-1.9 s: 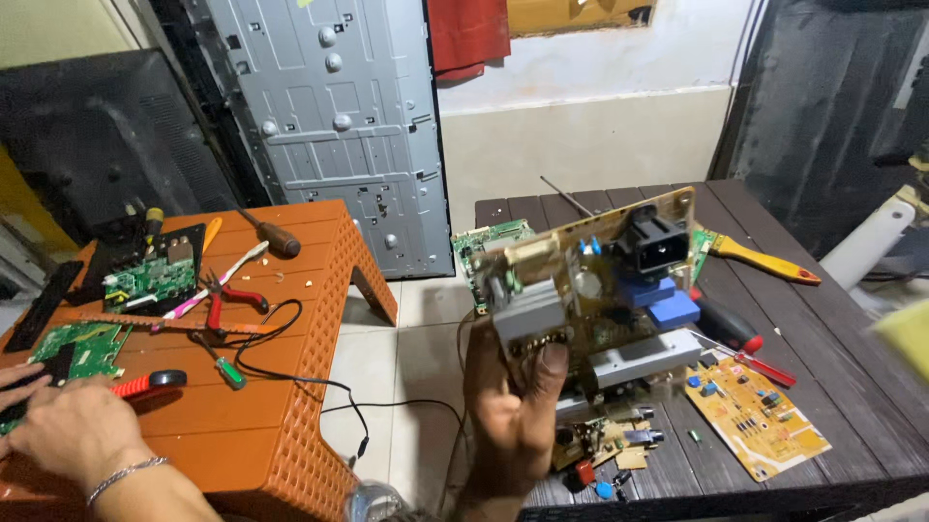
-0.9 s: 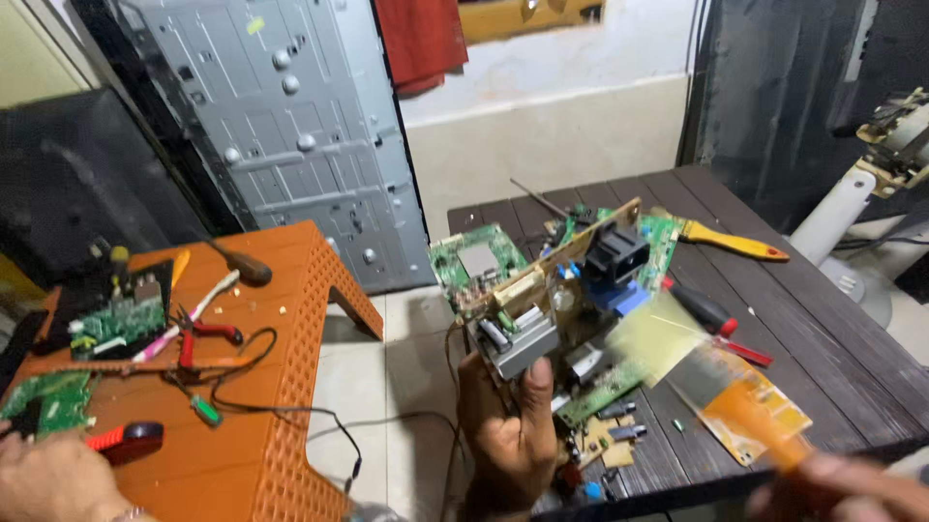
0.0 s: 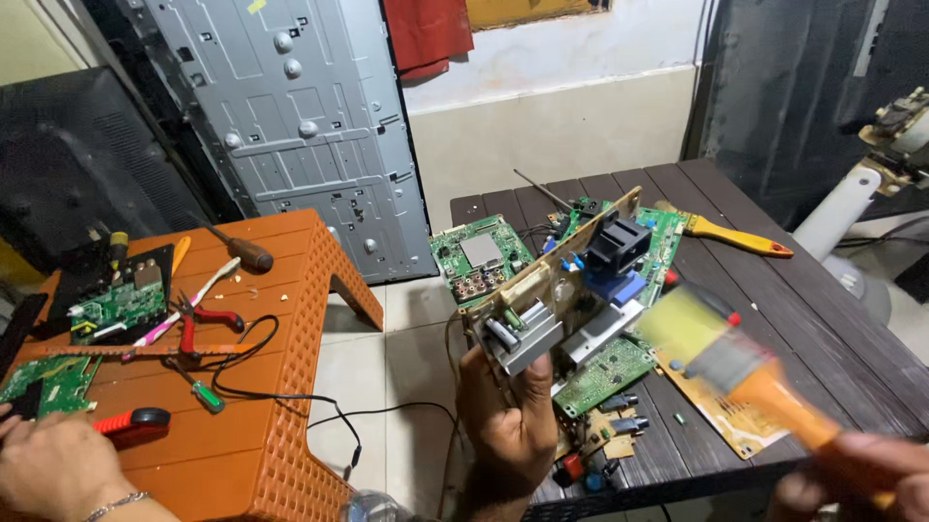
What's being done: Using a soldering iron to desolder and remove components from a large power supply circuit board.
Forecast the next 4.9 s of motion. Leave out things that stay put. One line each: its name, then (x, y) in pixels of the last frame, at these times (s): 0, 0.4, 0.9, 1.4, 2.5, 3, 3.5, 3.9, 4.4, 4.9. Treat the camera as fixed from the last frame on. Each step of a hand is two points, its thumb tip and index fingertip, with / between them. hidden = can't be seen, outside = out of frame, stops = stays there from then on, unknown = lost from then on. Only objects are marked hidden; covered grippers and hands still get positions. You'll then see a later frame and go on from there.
large brown power supply circuit board: (563, 300) (559, 303) (564, 298) (561, 295) (543, 295) (521, 298) (529, 304) (574, 329) (592, 317) (596, 361)
orange-handled paintbrush with pale yellow bristles: (755, 381) (644, 445) (789, 364) (780, 342) (611, 444) (813, 334) (776, 328) stops
left hand: (532, 361)/(517, 338) (534, 366)/(514, 346) (537, 362)/(518, 335) (537, 360)/(515, 330) (516, 381)/(509, 341) (490, 331)/(448, 288) (486, 327)/(466, 302) (520, 333)/(495, 289) (535, 343)/(522, 337) (455, 307)/(468, 299)
right hand: (866, 476)/(822, 448) (802, 492)/(736, 471) outside/(863, 434) (908, 470)/(819, 410) (794, 487)/(716, 468) (867, 391)/(837, 356) (789, 363)/(785, 343) (743, 385)/(718, 338) (670, 405)/(666, 388) (720, 453)/(708, 409)

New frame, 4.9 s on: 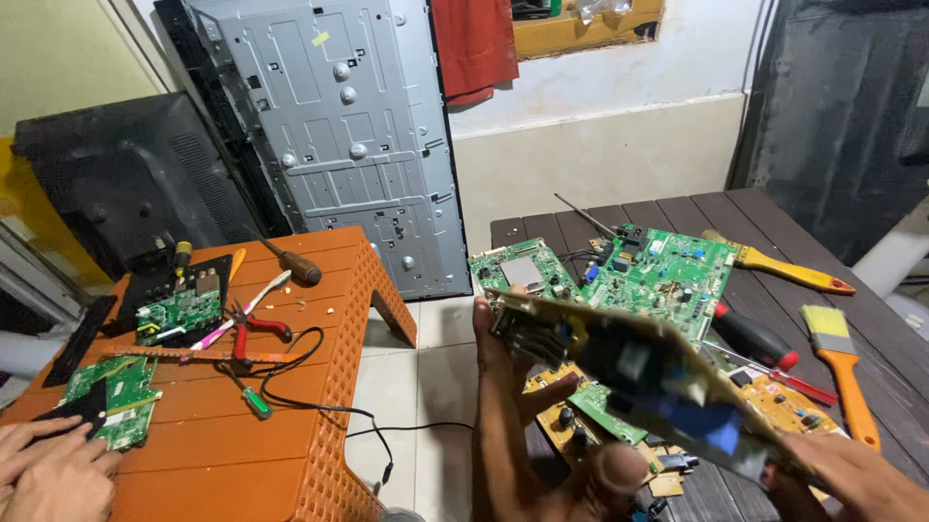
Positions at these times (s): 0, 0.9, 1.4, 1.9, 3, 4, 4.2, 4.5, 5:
large brown power supply circuit board: (646, 384) (642, 404) (645, 403) (668, 383) (777, 377) (820, 442) (762, 427) (733, 420) (718, 408)
left hand: (514, 320)/(520, 314) (160, 412)/(162, 414) (116, 406)/(118, 418) (392, 400)/(370, 367) (764, 407)/(690, 305) (719, 448)/(702, 358) (669, 424)/(674, 363) (637, 419)/(650, 357) (635, 404)/(665, 357)
right hand: (777, 492)/(763, 444) (723, 432)/(721, 389) (734, 425)/(723, 384) (725, 421)/(738, 384) (782, 410)/(763, 423) (801, 436)/(761, 391) (794, 492)/(756, 379) (789, 474)/(762, 387) (790, 473)/(763, 401)

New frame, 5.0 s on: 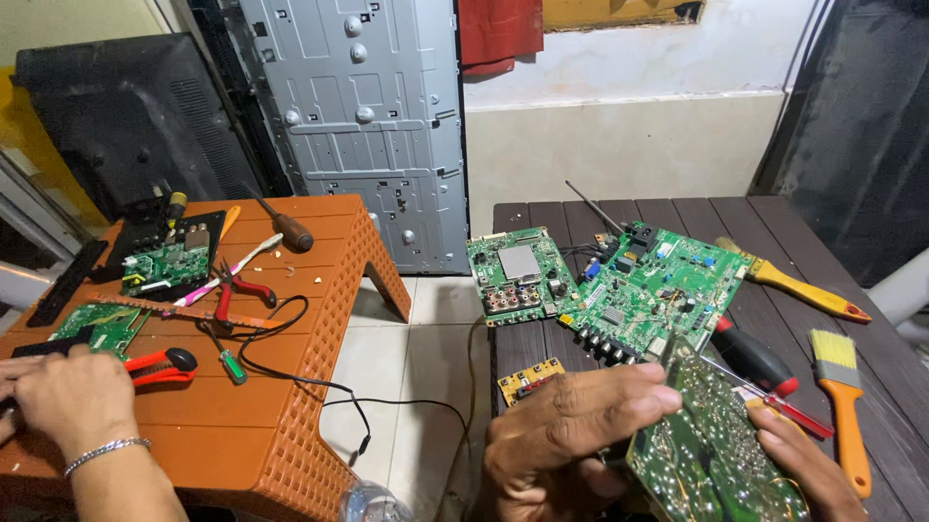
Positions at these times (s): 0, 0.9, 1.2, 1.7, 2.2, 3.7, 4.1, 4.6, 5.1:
large brown power supply circuit board: (711, 449) (720, 427) (674, 431) (707, 451) (603, 457) (604, 319) (607, 318) (606, 320) (599, 321)
left hand: (615, 469)/(659, 409) (646, 441)/(619, 436) (645, 427)/(628, 443) (560, 470)/(613, 396) outside/(633, 474) (615, 407)/(591, 283) (637, 417)/(598, 290) (641, 430)/(579, 271) (611, 398)/(575, 274)
right hand: (777, 516)/(759, 434) (859, 492)/(834, 399) unknown

